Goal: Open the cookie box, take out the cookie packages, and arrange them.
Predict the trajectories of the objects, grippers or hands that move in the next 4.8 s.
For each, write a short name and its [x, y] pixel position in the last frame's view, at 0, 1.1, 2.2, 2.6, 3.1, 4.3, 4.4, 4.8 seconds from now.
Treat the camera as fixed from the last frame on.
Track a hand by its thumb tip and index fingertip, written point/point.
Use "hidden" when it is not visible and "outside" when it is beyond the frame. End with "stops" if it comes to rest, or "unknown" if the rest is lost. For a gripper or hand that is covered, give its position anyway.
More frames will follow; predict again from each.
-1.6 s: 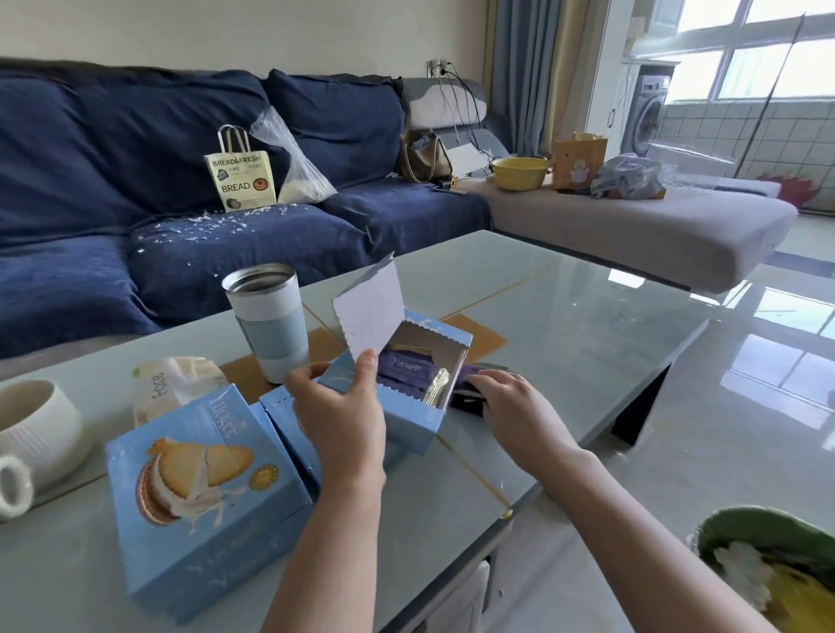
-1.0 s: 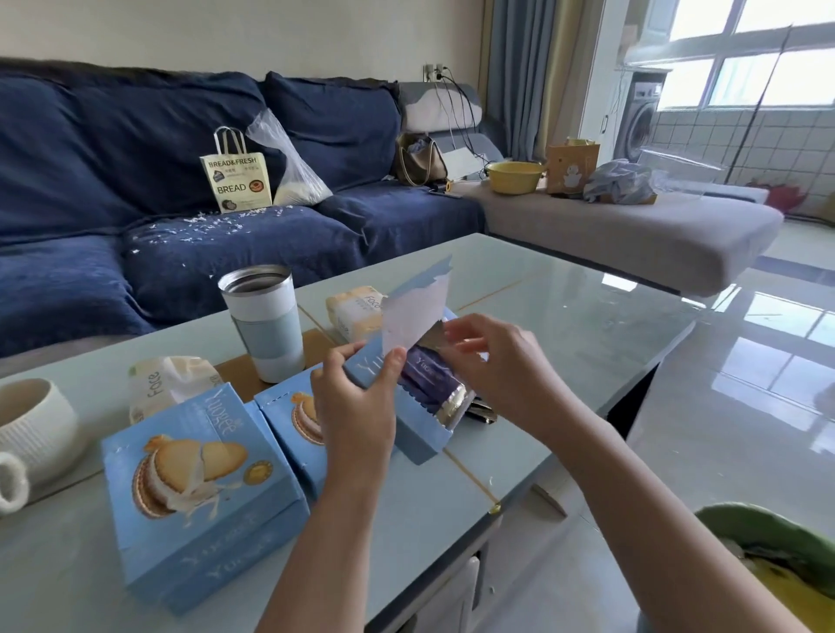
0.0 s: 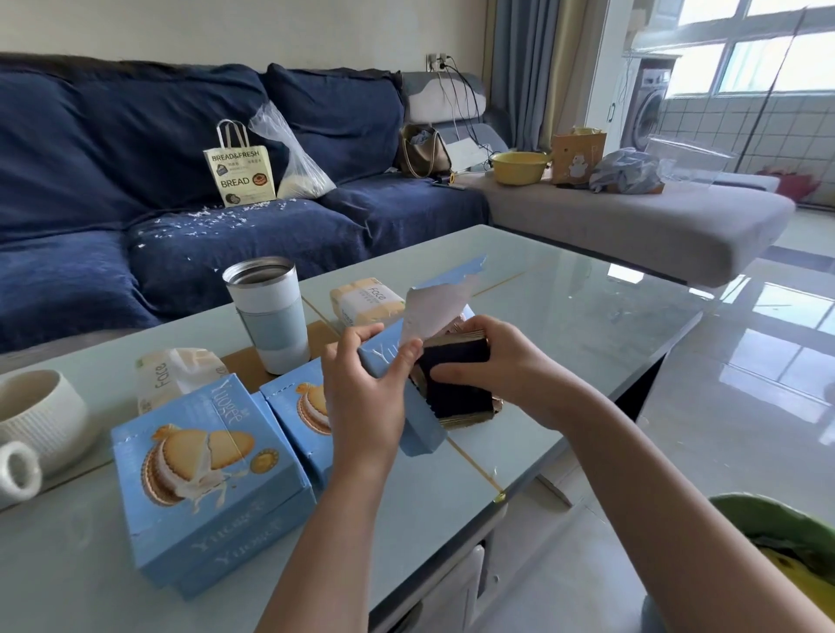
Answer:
light blue cookie box: [408, 378] [381, 359] [543, 375] [708, 479] outside [788, 582] stops
left hand: [415, 337]/[382, 322] [349, 327]/[326, 338] [537, 385]/[489, 357] [717, 512]/[667, 465] outside/[787, 533] [532, 434]/[531, 435] [480, 415]/[480, 418] [332, 368]/[333, 358]
right hand: [431, 371]/[441, 344] [438, 384]/[454, 346] [589, 365]/[600, 358] [756, 485]/[770, 447] outside [594, 464]/[576, 433] [543, 455]/[527, 424] [409, 448]/[414, 405]

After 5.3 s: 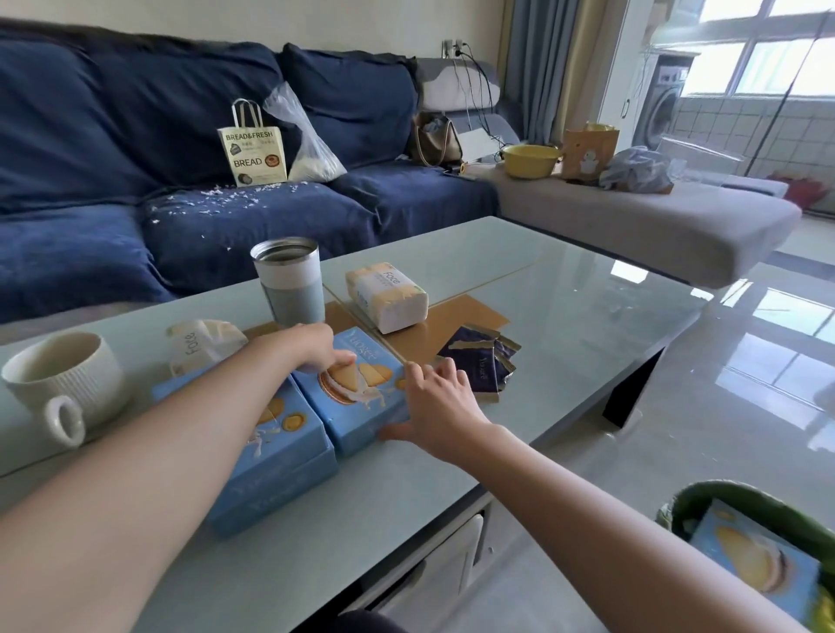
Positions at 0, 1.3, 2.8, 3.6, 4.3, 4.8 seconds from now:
light blue cookie box: [355, 386] [486, 388] [516, 384] [512, 371] [500, 397] [532, 422]
left hand: [355, 350]/[319, 348] [445, 362]/[449, 378] [498, 396]/[466, 358] [489, 380]/[465, 371] [527, 450]/[484, 393] [556, 466]/[526, 413]
right hand: [371, 429]/[406, 375] [556, 403]/[540, 383] [516, 406]/[597, 367] [522, 403]/[583, 382] [524, 444]/[535, 395] [552, 382]/[560, 378]

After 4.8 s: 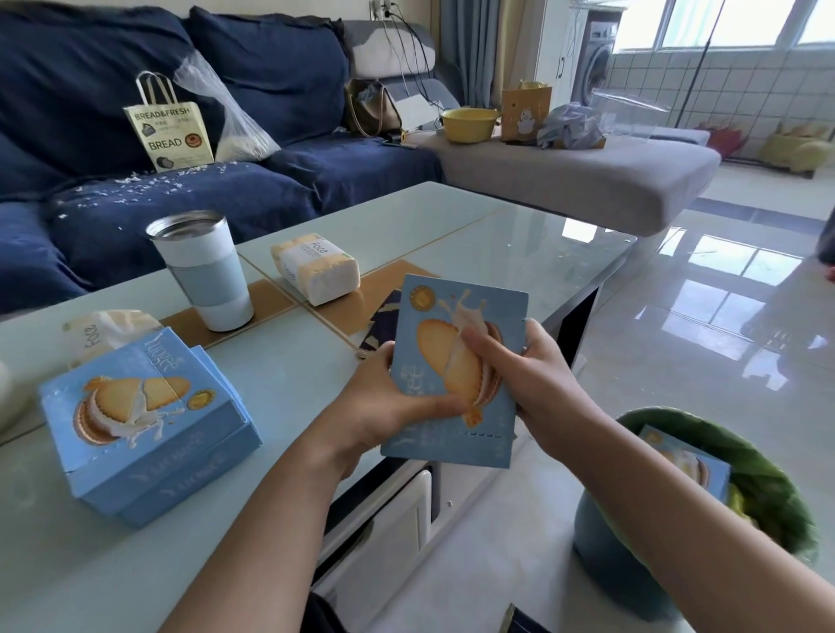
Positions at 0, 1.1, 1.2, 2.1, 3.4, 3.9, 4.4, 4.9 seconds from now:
light blue cookie box: [457, 371] [432, 394] [435, 396] [437, 384] [447, 372] [430, 357] [427, 335] [414, 332]
left hand: [471, 405]/[446, 361] [438, 336]/[406, 328] [439, 338]/[410, 326] [438, 354]/[410, 336] [431, 349]/[415, 340] [413, 332]/[381, 325] [461, 359]/[402, 279] [375, 316]/[381, 301]
right hand: [463, 326]/[477, 323] [449, 337]/[445, 354] [448, 335]/[449, 351] [469, 337]/[473, 338] [499, 308]/[494, 319] [451, 343]/[459, 314] [437, 356]/[416, 302] [462, 325]/[443, 305]

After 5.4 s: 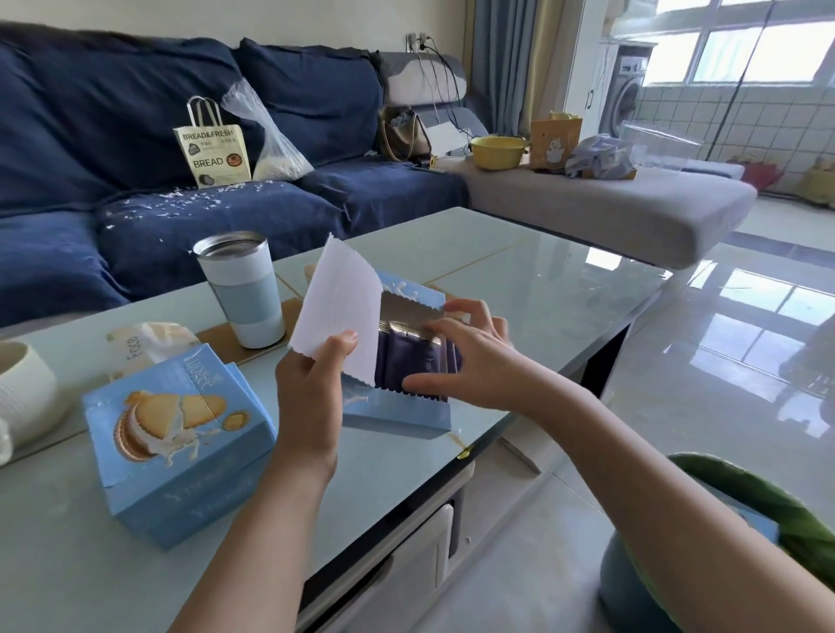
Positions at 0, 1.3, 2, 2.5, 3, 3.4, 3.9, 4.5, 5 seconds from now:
light blue cookie box: [389, 355] [227, 351] [288, 378] [289, 402] [291, 386] [245, 351] [223, 344] [253, 356] [351, 351]
bunch of dark purple cookie packets: [414, 359] [394, 400] [357, 426] stops
small bunch of dark purple cookie packets: hidden [307, 343] [368, 364] [392, 379] [392, 380] [403, 311] [379, 335] hidden hidden
left hand: [350, 337]/[355, 328] [225, 333]/[217, 314] [288, 335]/[297, 332] [323, 346]/[336, 347] [312, 339]/[312, 353] [243, 333]/[249, 324] [220, 339]/[211, 320] [242, 330]/[238, 322] [328, 322]/[330, 298]
right hand: [402, 382]/[415, 333] [386, 405]/[417, 355] [355, 354]/[352, 316] [350, 400]/[366, 363] [383, 382]/[361, 371] [409, 298]/[407, 281] [364, 355]/[372, 331] [373, 315]/[358, 335] [423, 328]/[416, 336]

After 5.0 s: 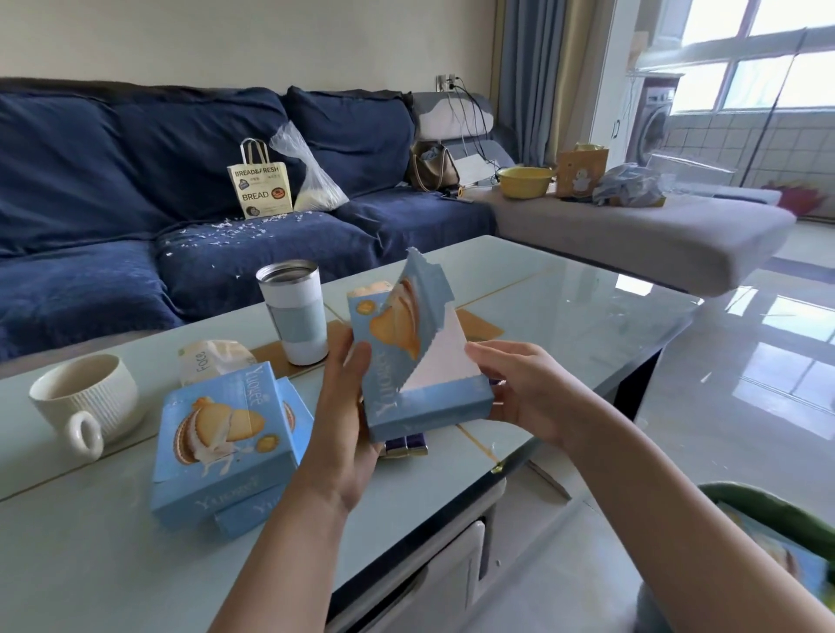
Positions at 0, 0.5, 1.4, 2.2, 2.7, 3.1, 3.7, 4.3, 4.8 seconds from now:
light blue cookie box: [417, 360] [423, 360] [569, 383] [800, 540] [803, 587] [790, 574] stops
light blue cookie box: [222, 440] [222, 440] [222, 440] [222, 440] [222, 440] [222, 440] [222, 440] [242, 425] [239, 421]
left hand: [383, 339]/[380, 320] [421, 367]/[378, 340] [530, 383]/[503, 359] [762, 542]/[716, 479] [733, 556]/[721, 520] [649, 469]/[646, 449] [411, 395]/[419, 379] [186, 437]/[157, 414] [189, 423]/[196, 461]
right hand: [461, 347]/[454, 354] [493, 321]/[468, 355] [583, 377]/[568, 386] [806, 557]/[806, 552] [822, 553]/outside [714, 489]/[709, 458] [469, 426]/[471, 411] [276, 430]/[306, 430] [247, 410]/[286, 447]

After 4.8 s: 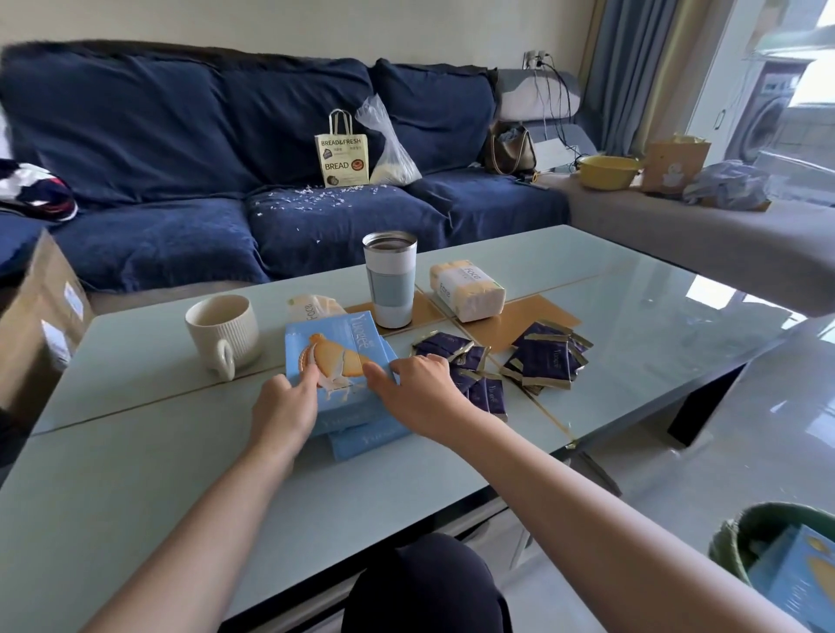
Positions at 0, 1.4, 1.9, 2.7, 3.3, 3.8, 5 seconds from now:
light blue cookie box: [337, 368] [580, 423] [585, 430] [594, 439] [573, 396] [571, 398] [587, 392]
left hand: [314, 361]/[313, 393] [577, 364]/[568, 359] [578, 369]/[572, 360] [589, 377]/[586, 376] [597, 392]/[574, 367] [592, 424]/[564, 382] [588, 396]/[594, 363]
right hand: [369, 356]/[390, 393] [612, 367]/[609, 377] [609, 378]/[599, 378] [599, 378]/[635, 375] [594, 396]/[588, 398] [594, 422]/[595, 404] [592, 418]/[629, 371]

